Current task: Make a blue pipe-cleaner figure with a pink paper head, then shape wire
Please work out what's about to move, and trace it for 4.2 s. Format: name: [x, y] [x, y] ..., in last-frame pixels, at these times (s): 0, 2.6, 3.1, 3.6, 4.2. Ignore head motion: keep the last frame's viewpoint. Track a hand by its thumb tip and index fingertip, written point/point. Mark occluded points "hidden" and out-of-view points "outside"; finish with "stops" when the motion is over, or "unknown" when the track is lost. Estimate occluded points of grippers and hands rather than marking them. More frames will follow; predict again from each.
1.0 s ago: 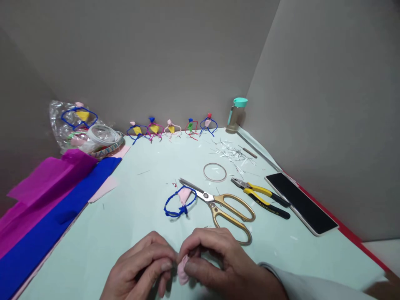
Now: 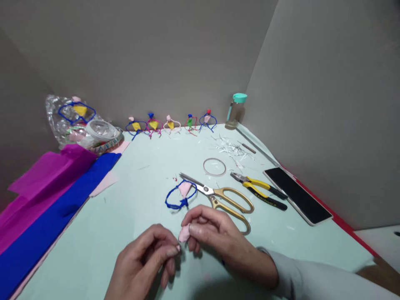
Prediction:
pink crumpled paper ball: [184, 233] hidden hidden [208, 198] [215, 196]
left hand: [178, 238]/[176, 254] [137, 165]/[144, 180] [149, 169]/[152, 178] [144, 194]/[144, 206] [164, 193]/[158, 206]

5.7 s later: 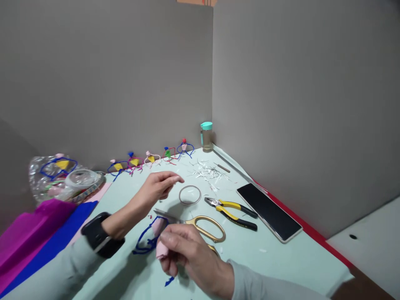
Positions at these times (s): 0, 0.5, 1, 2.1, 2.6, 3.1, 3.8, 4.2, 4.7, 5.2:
pink crumpled paper ball: [162, 248] [202, 194] [184, 218] [154, 283] [168, 239] [171, 228] [161, 244] [160, 256] [157, 272] [160, 291]
blue pipe-cleaner figure with pink torso: [152, 235] [152, 235] [152, 235] [152, 235] [152, 235] [152, 235] [153, 239] [151, 250] [143, 271] [142, 283]
left hand: [182, 174]/[182, 183] [212, 177]/[214, 170] [177, 194]/[180, 189] [154, 277]/[149, 279] [122, 256]/[121, 255] [144, 225]/[142, 231] [148, 231]/[145, 232] [146, 235]/[144, 237] [144, 242]/[149, 234] [142, 237]/[162, 255]
right hand: [161, 234]/[161, 257] [207, 182]/[199, 189] [182, 224]/[185, 214] [160, 290]/[148, 286] [168, 244]/[168, 240] [167, 229]/[169, 228] [160, 247]/[159, 247] [160, 261]/[152, 259] [163, 275]/[146, 274] [169, 294]/[143, 296]

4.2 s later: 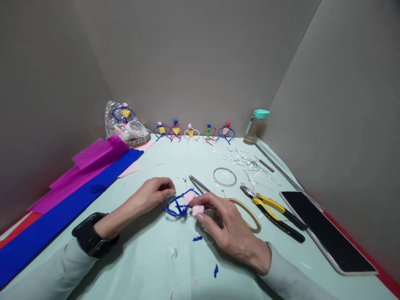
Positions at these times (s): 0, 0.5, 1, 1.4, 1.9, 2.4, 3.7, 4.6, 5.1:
pink crumpled paper ball: [198, 210] [204, 219] [214, 234] [213, 234] [221, 208] [219, 197] [207, 211] stops
blue pipe-cleaner figure with pink torso: [182, 204] [182, 215] [184, 222] [180, 209] [175, 205] [198, 233] [194, 236] stops
left hand: [179, 190]/[175, 192] [185, 193]/[187, 190] [187, 187]/[198, 211] [182, 191]/[183, 187] [178, 187]/[175, 195] [202, 216]/[193, 227] [199, 221]/[198, 234] [200, 215]/[200, 227] [199, 218]/[199, 229]
right hand: [197, 214]/[190, 209] [206, 225]/[197, 215] [215, 242]/[205, 228] [216, 241]/[202, 231] [219, 207]/[214, 205] [219, 199]/[218, 193] [207, 213]/[205, 203] [205, 214]/[203, 208] [210, 216]/[202, 207]

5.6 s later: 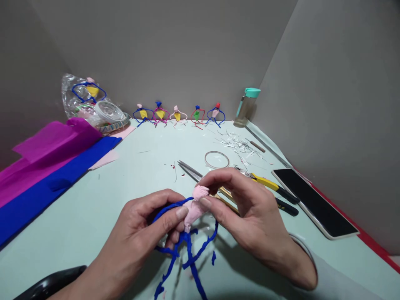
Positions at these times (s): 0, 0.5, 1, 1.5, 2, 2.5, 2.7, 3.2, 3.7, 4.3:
pink crumpled paper ball: [201, 193] [208, 181] [211, 181] [205, 189] [203, 191] [202, 191] [202, 191] [202, 192] [201, 197] [196, 190]
blue pipe-cleaner figure with pink torso: [188, 229] [188, 228] [190, 229] [192, 235] [193, 236] [191, 236] [190, 236] [190, 234] [188, 234] [189, 226]
left hand: [192, 204]/[192, 219] [191, 203]/[191, 220] [190, 205]/[188, 223] [195, 217]/[196, 222] [191, 226]/[194, 234] [192, 223]/[193, 235] [196, 217]/[194, 231] [191, 217]/[194, 225] [193, 213]/[195, 227] [190, 204]/[191, 215]
right hand: [201, 199]/[202, 191] [207, 184]/[205, 180] [212, 180]/[210, 179] [206, 185]/[204, 189] [202, 189]/[206, 187] [200, 189]/[202, 190] [200, 189]/[203, 190] [194, 198]/[202, 191] [195, 205]/[202, 199] [199, 206]/[192, 188]

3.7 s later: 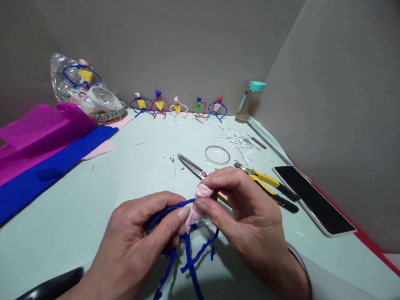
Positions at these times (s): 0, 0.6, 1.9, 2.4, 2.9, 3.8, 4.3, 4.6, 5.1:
pink crumpled paper ball: [204, 191] [198, 184] [183, 196] [180, 193] [178, 191] [181, 188] [182, 195] stops
blue pipe-cleaner figure with pink torso: [189, 230] [190, 221] [192, 224] [193, 218] [198, 218] [202, 221] [199, 228] [199, 229] [199, 231]
left hand: [195, 208]/[196, 223] [191, 198]/[192, 210] [184, 193]/[192, 196] unknown
right hand: [197, 199]/[205, 194] [201, 200]/[194, 182] [202, 203]/[195, 183] [202, 205]/[191, 192] [204, 195]/[194, 196] [202, 193]/[204, 199] [192, 207]/[185, 201] [191, 209]/[183, 202] [189, 209]/[187, 206]

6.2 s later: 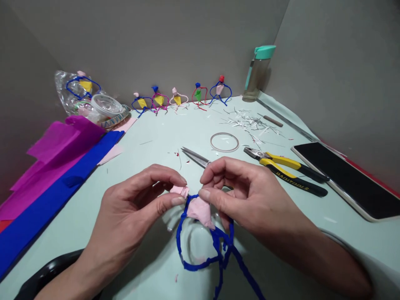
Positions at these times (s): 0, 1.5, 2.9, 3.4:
blue pipe-cleaner figure with pink torso: [207, 228] [208, 226] [201, 217] [196, 216]
left hand: [186, 192]/[185, 189] [188, 195]/[188, 190] [183, 193]/[189, 176] [185, 190]/[184, 182]
right hand: [201, 193]/[203, 186] [199, 192]/[211, 195] [194, 194]/[217, 196] [193, 190]/[222, 200]

